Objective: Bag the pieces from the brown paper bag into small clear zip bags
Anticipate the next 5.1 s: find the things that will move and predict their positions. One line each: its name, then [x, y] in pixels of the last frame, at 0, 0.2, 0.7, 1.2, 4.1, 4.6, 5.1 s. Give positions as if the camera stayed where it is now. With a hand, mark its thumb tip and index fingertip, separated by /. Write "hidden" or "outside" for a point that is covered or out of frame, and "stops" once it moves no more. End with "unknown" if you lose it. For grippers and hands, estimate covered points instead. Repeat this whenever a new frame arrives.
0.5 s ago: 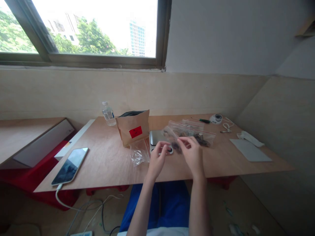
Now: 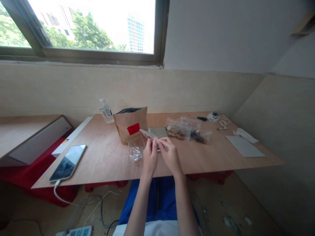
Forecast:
clear zip bag: [153, 138] [150, 140] [150, 143] [152, 146] hidden [142, 146] [143, 146]
small brown dried piece: hidden hidden hidden hidden [145, 129] [125, 111] hidden
left hand: [155, 141]/[157, 144] [154, 142]/[156, 145] [153, 144]/[154, 150] [157, 147]/[157, 152] unknown
right hand: [159, 142]/[153, 139] [157, 144]/[151, 141] [155, 146]/[152, 144] [159, 145]/[157, 146] [144, 129]/[144, 126] [124, 110]/[123, 107] [126, 112]/[130, 110]

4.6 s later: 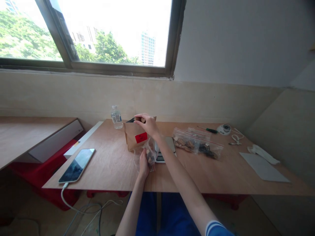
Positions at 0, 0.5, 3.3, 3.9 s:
thin brown dried slice: hidden hidden [157, 138] [141, 114]
right hand: [135, 119]/[134, 116] [136, 120]/[140, 119] [155, 139]/[154, 136] [140, 115]/[137, 114]

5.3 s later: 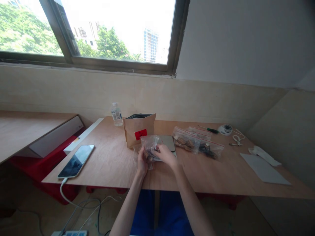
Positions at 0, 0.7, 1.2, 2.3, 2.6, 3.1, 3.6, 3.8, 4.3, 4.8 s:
clear zip bag: [151, 148] [152, 150] [150, 149] [151, 152] [151, 153] [145, 156] [144, 152] [145, 151] [144, 149] [148, 151]
left hand: [144, 148]/[147, 145] [146, 149]/[149, 146] [144, 147]/[148, 144] [144, 147]/[150, 144] [144, 148]/[151, 146] [134, 153]/[143, 155] [134, 151]/[144, 153] [135, 150]/[145, 153] unknown
right hand: [153, 151]/[150, 150] [147, 156]/[146, 149] [150, 153]/[148, 151] [137, 119]/[136, 118] [155, 117]/[151, 115] unknown

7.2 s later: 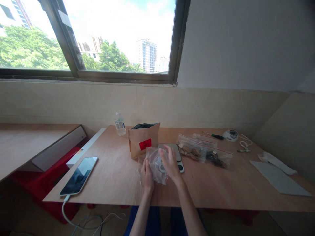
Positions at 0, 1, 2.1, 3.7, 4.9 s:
clear zip bag: [157, 165] [163, 167] [147, 165] [147, 168] [147, 168]
clear zip bag: [191, 149] [191, 149] [191, 149] [168, 162] [170, 162]
right hand: [162, 148]/[163, 145] [168, 170]/[171, 170] [195, 145]/[194, 146] [177, 164]/[174, 166] [179, 162]/[173, 157]

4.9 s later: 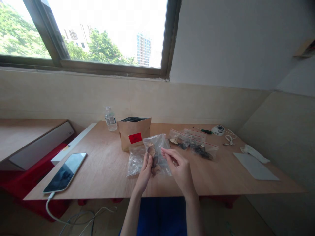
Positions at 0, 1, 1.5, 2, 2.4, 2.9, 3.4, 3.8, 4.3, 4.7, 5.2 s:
clear zip bag: [157, 154] [141, 155] [141, 155] [141, 156] [140, 157] [138, 157] [139, 156] [140, 156] [143, 156] stops
dark dried slice: hidden hidden [145, 151] [144, 151] [144, 150] [148, 146] [138, 115] hidden hidden hidden hidden
right hand: [167, 155]/[161, 150] [145, 151]/[142, 147] [144, 147]/[143, 145] [142, 147]/[143, 144] [142, 150]/[143, 147] [145, 146]/[145, 144] [134, 117]/[135, 115] [140, 121]/[139, 117] [146, 149]/[145, 145] [144, 151]/[141, 146] [149, 146]/[148, 145]

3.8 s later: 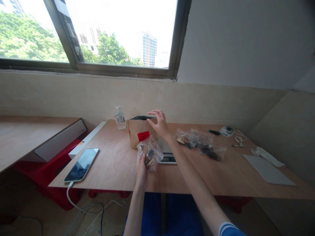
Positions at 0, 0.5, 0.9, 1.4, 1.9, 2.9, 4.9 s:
clear zip bag: [150, 153] [153, 153] [152, 153] [152, 152] [148, 154] [152, 155] [162, 146]
right hand: [149, 120]/[149, 116] [155, 146]/[153, 142] [153, 148]/[150, 144] [158, 144]/[156, 143] [157, 149]/[154, 151] [146, 134]/[144, 132] [173, 139]/[172, 137]

